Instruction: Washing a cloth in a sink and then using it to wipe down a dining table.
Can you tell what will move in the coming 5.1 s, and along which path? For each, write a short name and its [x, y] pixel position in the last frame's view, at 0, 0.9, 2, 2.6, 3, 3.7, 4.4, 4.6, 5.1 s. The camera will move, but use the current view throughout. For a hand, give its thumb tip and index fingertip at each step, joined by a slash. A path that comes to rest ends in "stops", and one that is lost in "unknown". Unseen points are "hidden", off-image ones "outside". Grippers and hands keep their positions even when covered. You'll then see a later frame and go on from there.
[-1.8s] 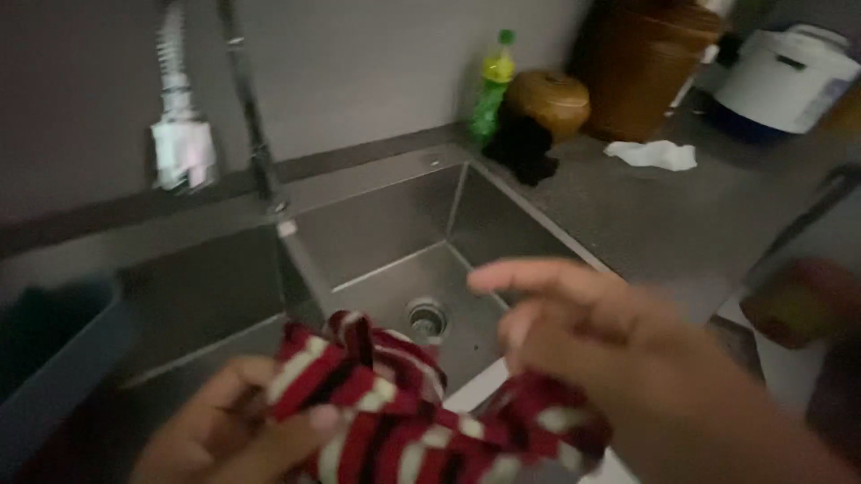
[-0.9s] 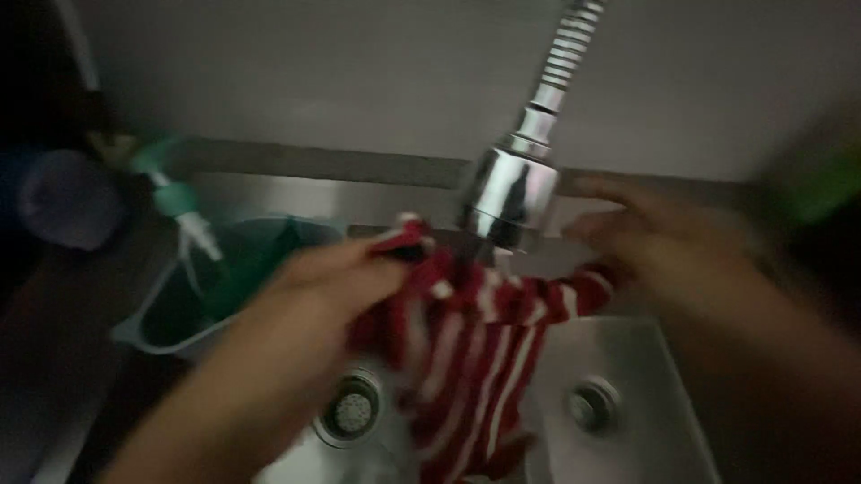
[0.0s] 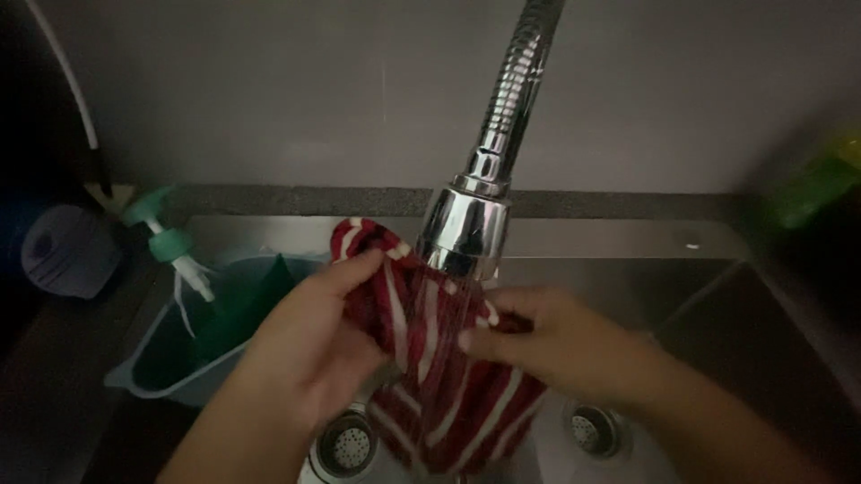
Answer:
red, white and black striped cloth: [437, 356] [508, 352] [567, 360] [543, 331] [540, 338] [504, 330] [510, 344] [521, 341] [489, 336]
left hand: [373, 241]/[410, 257] [362, 342]/[313, 334] [396, 240]/[413, 274] [506, 216]/[514, 209] [503, 235]/[517, 236] [450, 239]/[458, 205] [477, 260]/[472, 242] [496, 260]/[504, 246] [411, 242]/[438, 237]
right hand: [464, 316]/[458, 321] [783, 174]/[770, 173] outside [553, 188]/[518, 216] [515, 203]/[503, 238] [519, 221]/[499, 229] [541, 248]/[496, 265] [531, 277]/[536, 243] [541, 309]/[543, 293]

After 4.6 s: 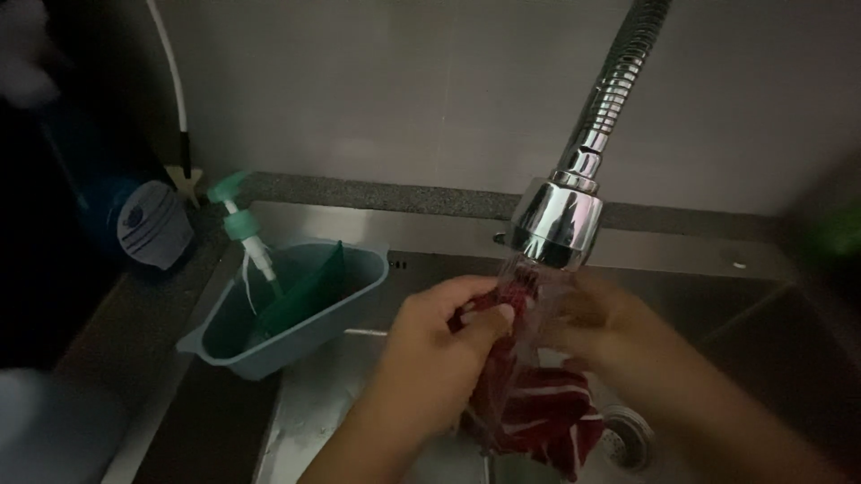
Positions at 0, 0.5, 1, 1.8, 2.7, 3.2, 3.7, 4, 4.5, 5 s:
red, white and black striped cloth: [525, 383] [495, 378] [494, 380] [491, 363] [497, 396] [479, 406] [471, 393] [448, 378] [501, 369] [484, 382]
left hand: [504, 310]/[511, 295] [430, 294]/[453, 288] [409, 295]/[431, 292] [392, 269]/[406, 263] [422, 384]/[384, 313] [413, 368]/[396, 293] [451, 392]/[440, 402] [451, 341]/[466, 329] [445, 325]/[486, 329] [443, 351]/[501, 354]
right hand: [536, 323]/[541, 288] [545, 354]/[546, 336] [577, 371]/[567, 357] [608, 318]/[548, 305] [534, 359]/[520, 323] [519, 352]/[516, 315] [542, 329]/[524, 332] [525, 410]/[543, 297] [517, 411]/[525, 297] [460, 446]/[457, 371]

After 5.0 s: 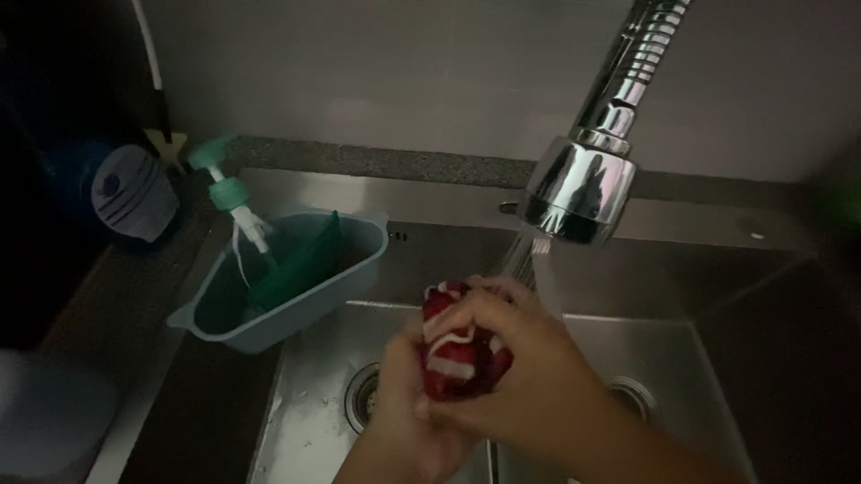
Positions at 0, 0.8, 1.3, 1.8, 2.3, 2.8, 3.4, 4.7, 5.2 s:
red, white and black striped cloth: [460, 347] [454, 373] [453, 356] [451, 329] [427, 277] [465, 296] [456, 290] [418, 339] [403, 402]
left hand: [418, 315]/[482, 317] [412, 355]/[465, 332] unknown
right hand: [429, 416]/[429, 337] [464, 299]/[458, 237] [443, 274]/[437, 265] [448, 245]/[430, 277] [373, 378]/[392, 267] [410, 337]/[421, 309] [407, 314]/[420, 305] [302, 386]/[365, 281] [335, 451]/[376, 426]

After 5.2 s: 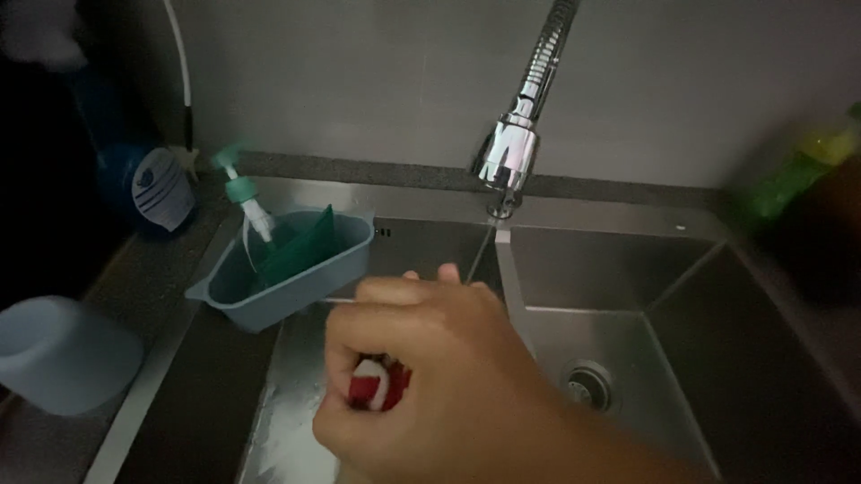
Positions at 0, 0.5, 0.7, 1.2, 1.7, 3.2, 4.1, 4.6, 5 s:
red, white and black striped cloth: [379, 384] [421, 357] [474, 372] [387, 420] [405, 467] [377, 367] [460, 400] [441, 374] outside
right hand: [332, 419]/[360, 402] [368, 381]/[412, 381] [414, 293]/[441, 305] [301, 358]/[347, 371] [461, 451]/[322, 446] [356, 415]/[384, 385] [470, 452]/[434, 436] [480, 472]/[440, 337] [434, 444]/[412, 411]

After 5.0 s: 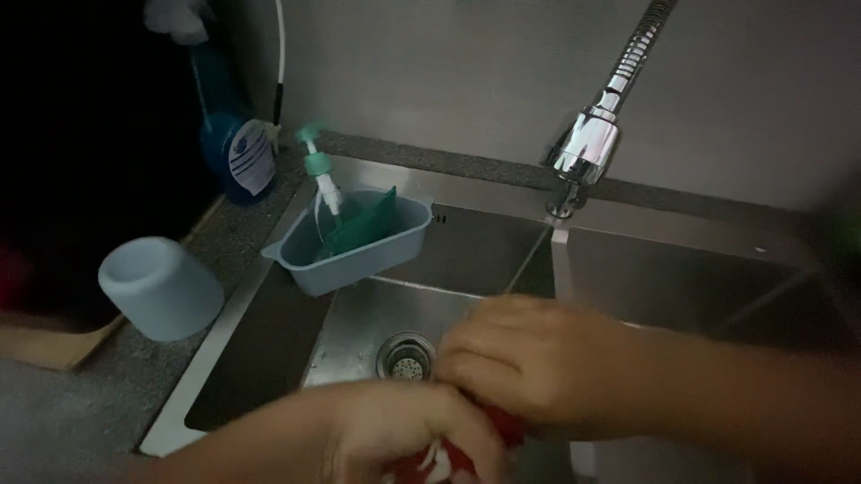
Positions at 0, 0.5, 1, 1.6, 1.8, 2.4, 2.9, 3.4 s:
red, white and black striped cloth: [464, 441] [448, 357] [451, 346] [453, 369] [460, 390] [722, 287] [764, 301] [566, 368]
left hand: [498, 460]/[497, 460] [459, 393]/[453, 393] [437, 367]/[438, 343] [413, 390]/[446, 336] [434, 431]/[443, 362] [315, 263]/[330, 237] [221, 350]/[237, 335] [395, 399]/[427, 397]
right hand: [458, 398]/[441, 365] [463, 379]/[443, 355] [459, 369]/[474, 364] [448, 417]/[458, 398] [451, 449]/[455, 398] [670, 299]/[639, 277] [699, 345]/[645, 321] [559, 434]/[557, 381]

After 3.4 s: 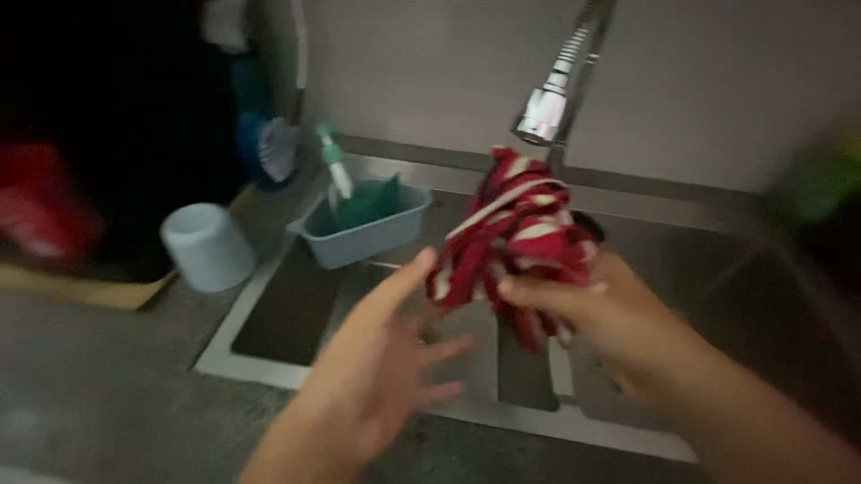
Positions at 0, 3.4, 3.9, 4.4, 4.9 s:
red, white and black striped cloth: [515, 245] outside outside outside outside
left hand: [380, 279]/[410, 296] outside outside outside outside

